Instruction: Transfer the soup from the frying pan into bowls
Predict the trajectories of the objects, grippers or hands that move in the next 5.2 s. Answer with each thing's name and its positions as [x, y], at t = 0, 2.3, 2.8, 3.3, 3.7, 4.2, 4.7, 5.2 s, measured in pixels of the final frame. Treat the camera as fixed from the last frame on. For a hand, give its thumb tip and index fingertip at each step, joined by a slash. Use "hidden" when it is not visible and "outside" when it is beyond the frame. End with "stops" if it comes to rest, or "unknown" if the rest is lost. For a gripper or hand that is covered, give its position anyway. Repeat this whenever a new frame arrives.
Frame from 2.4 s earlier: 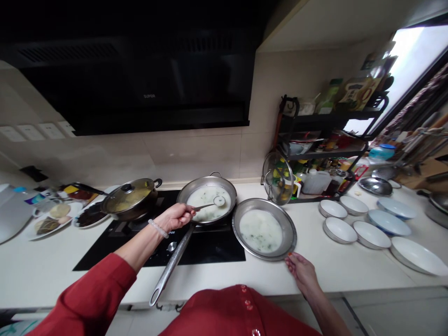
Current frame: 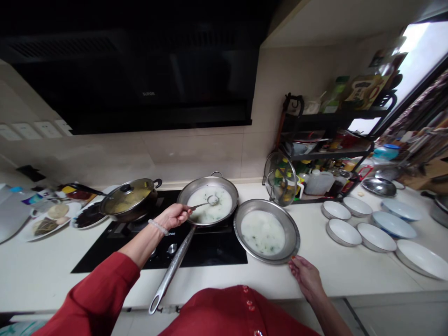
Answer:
metal ladle: [203, 204] [196, 207] [198, 214] [204, 208] [205, 208] [211, 206] [240, 215] [253, 226]
left hand: [189, 211]/[191, 206] [183, 218]/[185, 219] [184, 219]/[182, 218] [188, 215]/[189, 211] [191, 214]/[193, 211] [194, 213]/[197, 208] [220, 222]/[221, 218] [236, 244]/[242, 241]

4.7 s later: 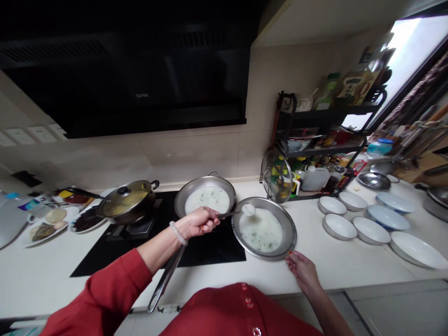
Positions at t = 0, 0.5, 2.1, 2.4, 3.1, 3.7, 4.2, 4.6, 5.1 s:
metal ladle: [236, 213] [250, 224] [202, 204] [202, 205] [220, 213] [241, 224] [245, 218] [206, 201] [206, 208]
left hand: [217, 220]/[217, 216] [233, 242]/[239, 238] [191, 211]/[192, 208] [190, 212]/[192, 208] unknown

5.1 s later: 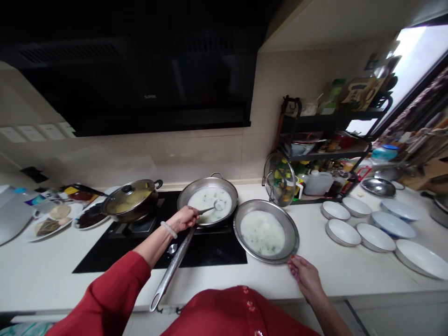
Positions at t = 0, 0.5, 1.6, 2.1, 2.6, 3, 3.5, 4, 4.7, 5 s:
metal ladle: [209, 209] [204, 207] [208, 204] [238, 217] [218, 206] [204, 198] [198, 206] [197, 205] [205, 205] [218, 204]
left hand: [201, 214]/[198, 213] [191, 212]/[192, 208] [194, 212]/[195, 207] [224, 224]/[222, 222] unknown

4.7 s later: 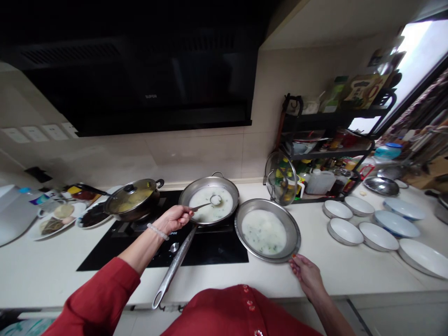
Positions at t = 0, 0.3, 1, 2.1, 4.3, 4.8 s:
metal ladle: [206, 204] [219, 204] [252, 223] [203, 210] [244, 227] [242, 214]
left hand: [192, 211]/[191, 207] [202, 211]/[202, 208] [235, 243]/[241, 240] [191, 215]/[189, 214] [233, 236]/[234, 236] [228, 228]/[229, 229]

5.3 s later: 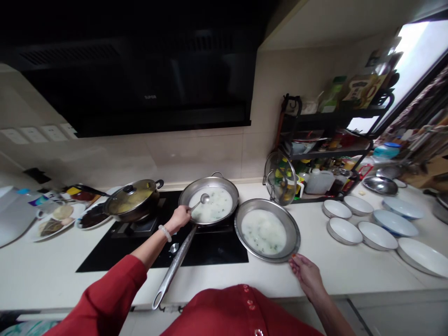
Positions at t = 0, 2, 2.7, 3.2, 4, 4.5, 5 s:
metal ladle: [197, 203] [230, 212] [241, 211] [193, 203] [197, 207] [205, 208] [214, 208]
left hand: [195, 214]/[194, 211] [213, 220]/[213, 216] [226, 226]/[229, 226] [185, 216]/[187, 213] [184, 215]/[181, 211] unknown

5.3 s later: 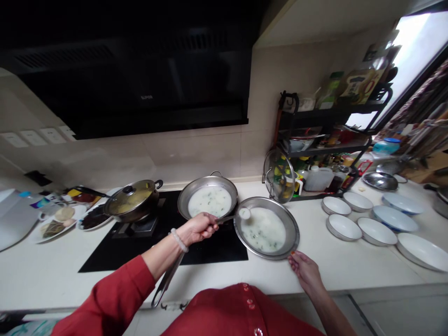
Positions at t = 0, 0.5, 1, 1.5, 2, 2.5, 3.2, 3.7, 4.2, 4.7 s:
metal ladle: [232, 217] [249, 216] [197, 201] [199, 206] [199, 207] [215, 212] [240, 220] [223, 199] [201, 203] [202, 204]
left hand: [217, 225]/[218, 221] [231, 236]/[238, 232] [193, 212]/[193, 211] [189, 213]/[187, 210] [188, 214]/[186, 210] unknown

